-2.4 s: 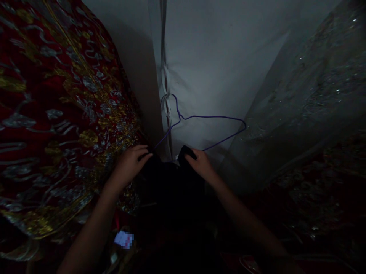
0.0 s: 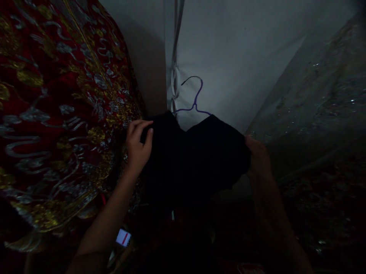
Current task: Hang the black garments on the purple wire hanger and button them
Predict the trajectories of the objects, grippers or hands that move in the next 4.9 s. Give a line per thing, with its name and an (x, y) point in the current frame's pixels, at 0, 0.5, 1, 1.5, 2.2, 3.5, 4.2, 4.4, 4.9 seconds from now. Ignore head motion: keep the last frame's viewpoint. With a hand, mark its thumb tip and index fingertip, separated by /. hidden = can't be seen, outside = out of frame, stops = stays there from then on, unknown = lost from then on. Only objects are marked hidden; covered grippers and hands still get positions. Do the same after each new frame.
black short-sleeved garment: (192, 158) (166, 207) (169, 174) (179, 164) (171, 163) (176, 164) (174, 172) (174, 172) (187, 207)
purple wire hanger: (194, 118) (162, 180) (172, 123) (179, 132) (174, 132) stops
left hand: (153, 130)/(154, 126) (167, 169)/(175, 175) (170, 108)/(172, 119) (184, 122)/(179, 131) (172, 197)/(169, 187) (171, 156)/(172, 146) (130, 176)/(132, 179) (150, 180)/(153, 181) (176, 202)/(178, 195)

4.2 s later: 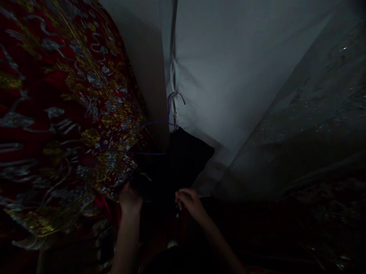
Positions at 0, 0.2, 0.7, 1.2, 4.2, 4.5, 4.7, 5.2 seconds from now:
black short-sleeved garment: (174, 174) (175, 174) (188, 212) (174, 197) (178, 205) (182, 160) (173, 168) (165, 173)
purple wire hanger: (169, 133) (169, 133) (169, 133) (169, 133) (181, 169) (201, 117) (175, 121) (178, 132)
left hand: (130, 177)/(132, 181) (150, 182)/(153, 183) (177, 205)/(179, 197) (147, 206)/(142, 212) (207, 161)/(200, 150) (153, 170)/(159, 165) (157, 189)/(153, 181) (162, 202)/(161, 197)
right hand: (176, 190)/(177, 202) (174, 193)/(175, 191) (185, 178)/(174, 174) (189, 155)/(187, 156) unknown

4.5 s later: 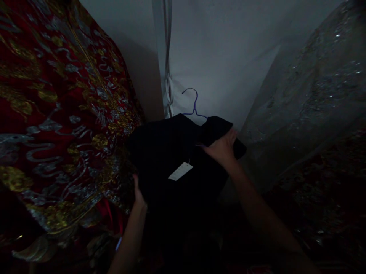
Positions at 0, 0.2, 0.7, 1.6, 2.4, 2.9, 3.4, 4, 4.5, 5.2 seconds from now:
black short-sleeved garment: (180, 160) (173, 168) (165, 174) (180, 166) (180, 160) (180, 161) (174, 161) (176, 159) (178, 171) (192, 202)
purple wire hanger: (193, 120) (172, 125) (176, 134) stops
left hand: (154, 170)/(158, 167) (158, 190)/(153, 184) (164, 201)/(162, 198) (183, 207)/(186, 207) (177, 205)/(180, 206) (178, 203)/(182, 204) (182, 185)/(183, 181) (149, 137)/(149, 137) (145, 176)/(148, 175) (175, 213)/(175, 214)
right hand: (196, 144)/(215, 123) (188, 147)/(203, 121) (183, 181)/(183, 176) (182, 203)/(184, 204) (180, 200)/(180, 207) (182, 196)/(182, 203) (180, 148)/(179, 153) (182, 164)/(181, 168) (183, 177)/(184, 181) (194, 166)/(185, 162)

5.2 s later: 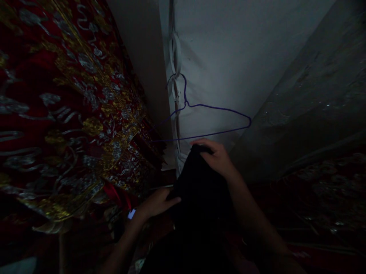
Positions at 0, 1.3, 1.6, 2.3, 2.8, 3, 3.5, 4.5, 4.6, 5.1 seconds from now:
black short-sleeved garment: (199, 190) (198, 154) (197, 153) (180, 195) (178, 153) (179, 154) (182, 155) (170, 154) (171, 150) (179, 152)
purple wire hanger: (189, 118) (184, 117) (183, 116) (177, 147) (165, 102) (178, 111) (176, 116) stops
left hand: (180, 199)/(180, 198) (156, 122)/(156, 124) (154, 120)/(153, 123) (182, 146)/(188, 146) (167, 91)/(166, 106) (179, 96)/(177, 108) (172, 118)/(173, 117) (181, 173)/(183, 174) (178, 171)/(181, 171) (178, 140)/(177, 130)

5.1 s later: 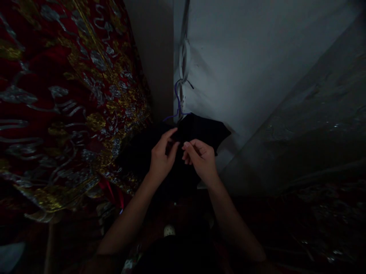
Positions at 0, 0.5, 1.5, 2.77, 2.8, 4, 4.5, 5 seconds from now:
black short-sleeved garment: (177, 156) (180, 156) (175, 162) (178, 156) (178, 156) (172, 158) (170, 154) (172, 199)
left hand: (178, 144)/(178, 134) (180, 145)/(182, 146) (179, 148)/(180, 149) (179, 144)/(181, 146) (179, 143)/(180, 146) (180, 142)/(182, 143) (118, 149)/(122, 150) (163, 176)/(166, 179)
right hand: (185, 142)/(183, 151) (184, 145)/(183, 151) (183, 145)/(185, 144) (184, 145)/(186, 150) (184, 145)/(186, 150) (185, 146)/(186, 152) (181, 170)/(182, 176) (180, 177)/(179, 179)

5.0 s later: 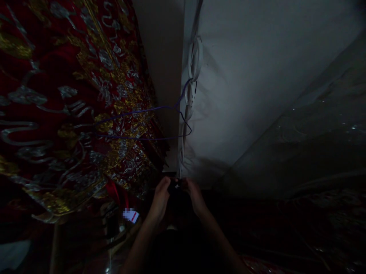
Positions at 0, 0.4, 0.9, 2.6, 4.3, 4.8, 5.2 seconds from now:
black short-sleeved garment: (178, 202) (184, 212) (180, 188) (193, 164) (185, 164) (169, 159) (178, 156)
purple wire hanger: (169, 122) (169, 122) (169, 122) (184, 125) (192, 122) stops
left hand: (170, 179)/(173, 181) (175, 185)/(178, 180) (147, 182)/(144, 186) (156, 126)/(156, 124) (160, 174)/(157, 171) unknown
right hand: (187, 180)/(185, 182) (179, 184)/(173, 183) (198, 147)/(201, 155) (256, 129)/(222, 139) (240, 162)/(245, 160) (181, 190)/(180, 197) (185, 198)/(189, 208)

